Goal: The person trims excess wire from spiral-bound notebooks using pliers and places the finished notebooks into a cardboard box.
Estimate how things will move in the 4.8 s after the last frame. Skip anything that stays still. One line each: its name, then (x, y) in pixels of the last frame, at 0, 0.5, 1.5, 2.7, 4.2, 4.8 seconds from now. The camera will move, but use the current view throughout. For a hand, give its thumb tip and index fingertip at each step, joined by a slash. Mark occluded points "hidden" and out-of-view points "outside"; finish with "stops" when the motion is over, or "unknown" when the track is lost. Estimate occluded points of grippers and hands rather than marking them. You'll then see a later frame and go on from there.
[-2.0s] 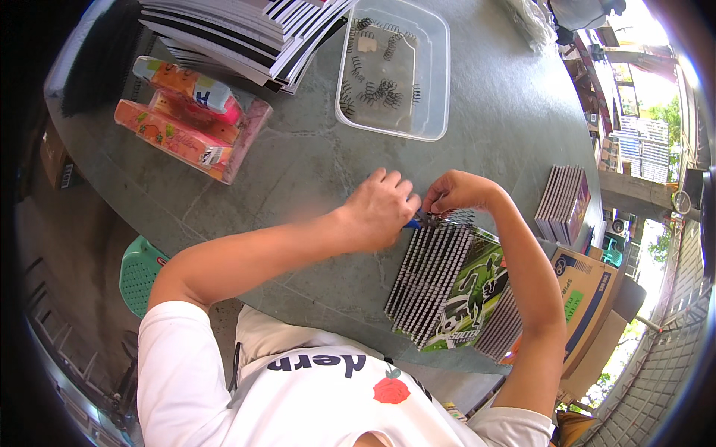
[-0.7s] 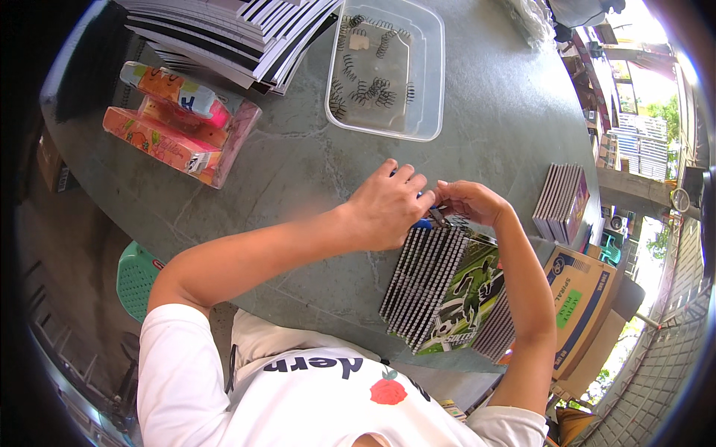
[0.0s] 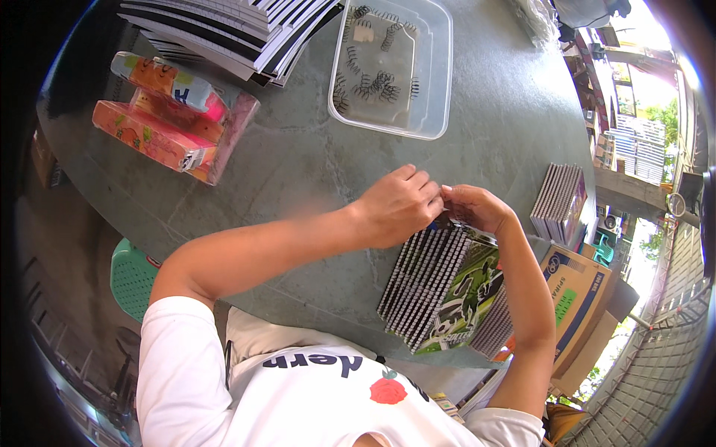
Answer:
blue-handled pliers: (433, 223) (438, 224) (434, 219) (410, 232) (355, 272) (355, 272)
left hand: (414, 214)/(435, 197) (419, 211)/(439, 193) (413, 213)/(430, 196) (396, 252)/(401, 233) (341, 316)/(351, 311) (418, 217)/(417, 199)
right hand: (444, 186)/(432, 199) (445, 185)/(433, 203) (447, 180)/(434, 203) (434, 206)/(424, 212) (421, 224)/(414, 214) (427, 209)/(425, 201)

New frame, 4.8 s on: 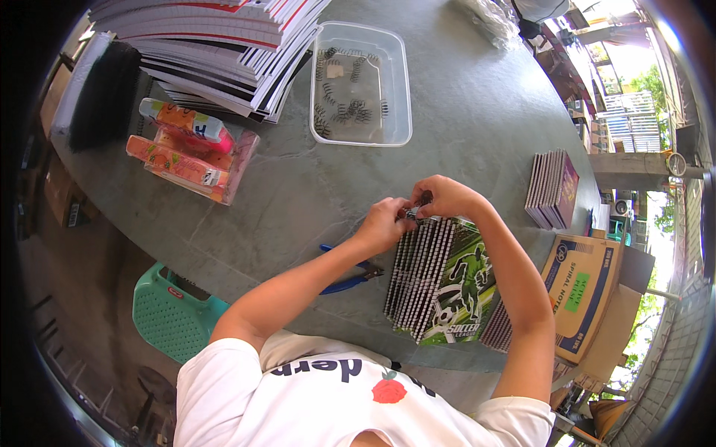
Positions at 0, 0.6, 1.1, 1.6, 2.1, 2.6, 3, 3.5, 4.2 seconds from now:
blue-handled pliers: (356, 272) (356, 272) (356, 272) (356, 272) (356, 272) (360, 268) (363, 266) (377, 240) hidden
left hand: (410, 222)/(407, 207) (407, 213)/(400, 212) (400, 211)/(397, 207) (408, 214)/(407, 208) (422, 221)/(428, 219) (349, 205)/(351, 181) (328, 275)/(361, 248) (380, 223)/(376, 239) (380, 239)/(372, 226)
right hand: (416, 213)/(414, 206) (413, 209)/(408, 201) (414, 221)/(408, 210) (415, 205)/(414, 210) (431, 197)/(430, 201) (297, 281)/(285, 265) outside (450, 214)/(447, 209) (451, 211)/(449, 216)

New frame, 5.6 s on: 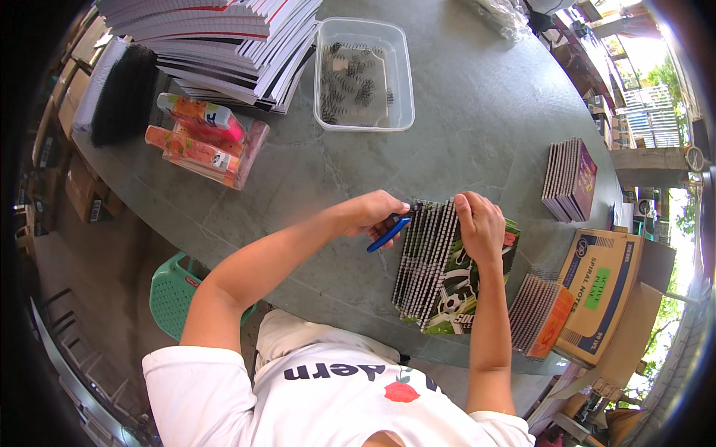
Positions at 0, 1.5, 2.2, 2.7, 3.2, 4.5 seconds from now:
blue-handled pliers: (392, 227) (399, 229) (389, 229) (409, 227) (403, 231) hidden
left hand: (402, 206)/(399, 227) (416, 208)/(415, 231) (421, 216)/(411, 229) (429, 207)/(423, 231) (422, 209)/(415, 233) (442, 223)/(434, 241)

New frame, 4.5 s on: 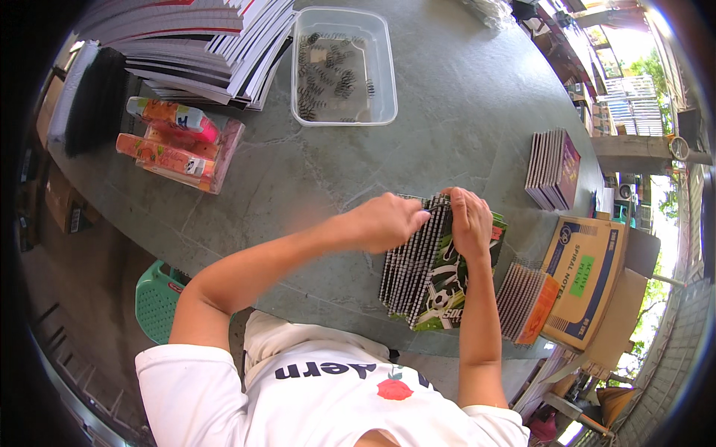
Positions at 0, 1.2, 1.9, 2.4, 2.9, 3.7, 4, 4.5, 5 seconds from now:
blue-handled pliers: hidden (413, 212) (315, 217) stops
stack of green soccer notebooks: (439, 265) (439, 265) (436, 253) (442, 253) (517, 147) (525, 134) stops
stack of orange gymnastics notebooks: (529, 304) (529, 304) (529, 304) (529, 304) (529, 304) (515, 302) (512, 298) (515, 299) (468, 273)
left hand: (428, 217)/(419, 235) (410, 216)/(400, 197) unknown
right hand: (458, 191)/(445, 197) (447, 177)/(440, 182) (504, 229)/(468, 217) (481, 287)/(454, 263) (533, 175)/(523, 167) (555, 294)/(544, 293) (545, 288)/(534, 284) (548, 294)/(529, 284) (515, 266)/(478, 261)

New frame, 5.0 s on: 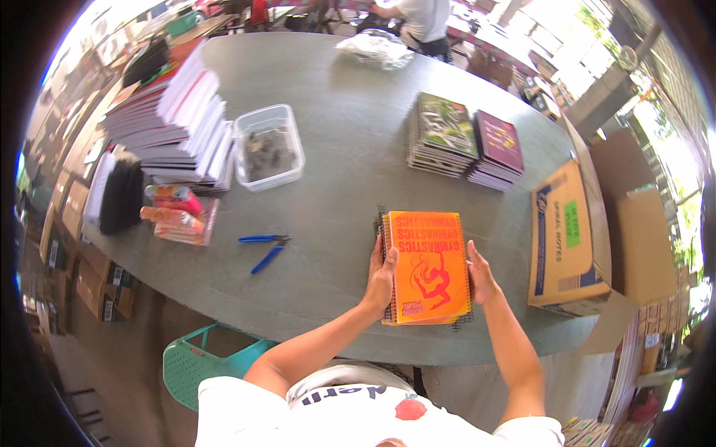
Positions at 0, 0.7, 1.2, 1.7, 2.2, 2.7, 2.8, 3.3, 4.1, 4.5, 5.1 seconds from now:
blue-handled pliers: (267, 248) (267, 248) (265, 239) (322, 229) (331, 230) (328, 228) (329, 228) (324, 228) (336, 231) (327, 224) (336, 228)
stack of orange gymnastics notebooks: (425, 268) (401, 267) (392, 277) stops
left hand: (388, 248)/(382, 240) (344, 273)/(338, 239) (265, 256)/(268, 237) (319, 246)/(322, 221) (323, 242)/(325, 234) (323, 237)/(328, 223) (325, 235)/(329, 224) (321, 234)/(324, 221) (327, 241)/(329, 236) (326, 226)/(330, 216) (329, 235)/(333, 227)
right hand: (470, 242)/(438, 257) (443, 249)/(432, 256) (352, 246)/(370, 226) (355, 233)/(366, 223) (353, 231)/(357, 226) (356, 224)/(354, 230) stops

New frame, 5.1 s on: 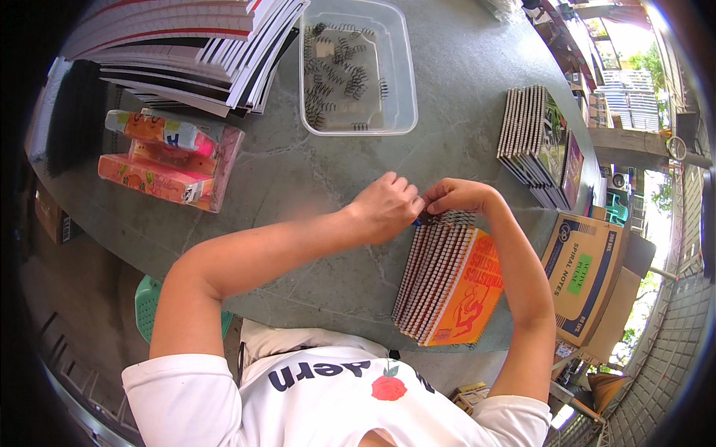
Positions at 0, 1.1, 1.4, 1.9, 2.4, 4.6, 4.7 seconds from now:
blue-handled pliers: (418, 220) (430, 220) (425, 225) (434, 223) (438, 222) (308, 218) (308, 218)
left hand: (397, 215)/(404, 205) (411, 214)/(424, 198) (398, 224)/(406, 211) (409, 219)/(417, 209) (415, 214)/(424, 202) (325, 317)/(332, 294) (319, 374)/(357, 355)
right hand: (429, 213)/(419, 214) (433, 198)/(425, 208) (436, 185)/(428, 216) (439, 181)/(428, 211) (438, 187)/(432, 204) (443, 224)/(435, 221) (442, 228)/(435, 221)

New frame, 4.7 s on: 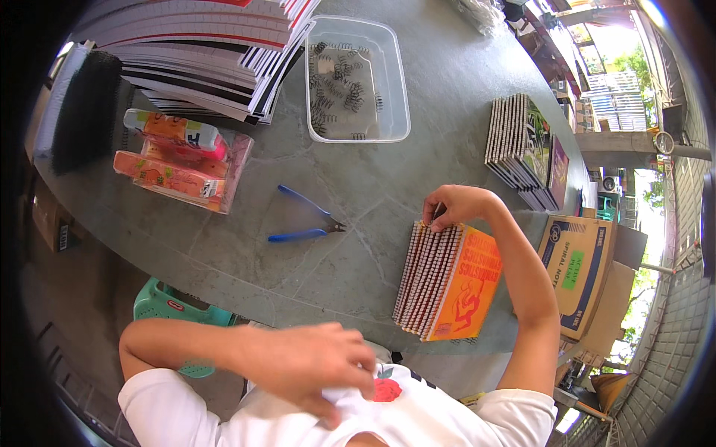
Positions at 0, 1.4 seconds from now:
bunch of black wire offcuts: (437, 210) (490, 198)
left hand: (326, 367)/(363, 344) (313, 421)/(320, 421)
right hand: (436, 229)/(428, 223) (489, 201)/(486, 196)

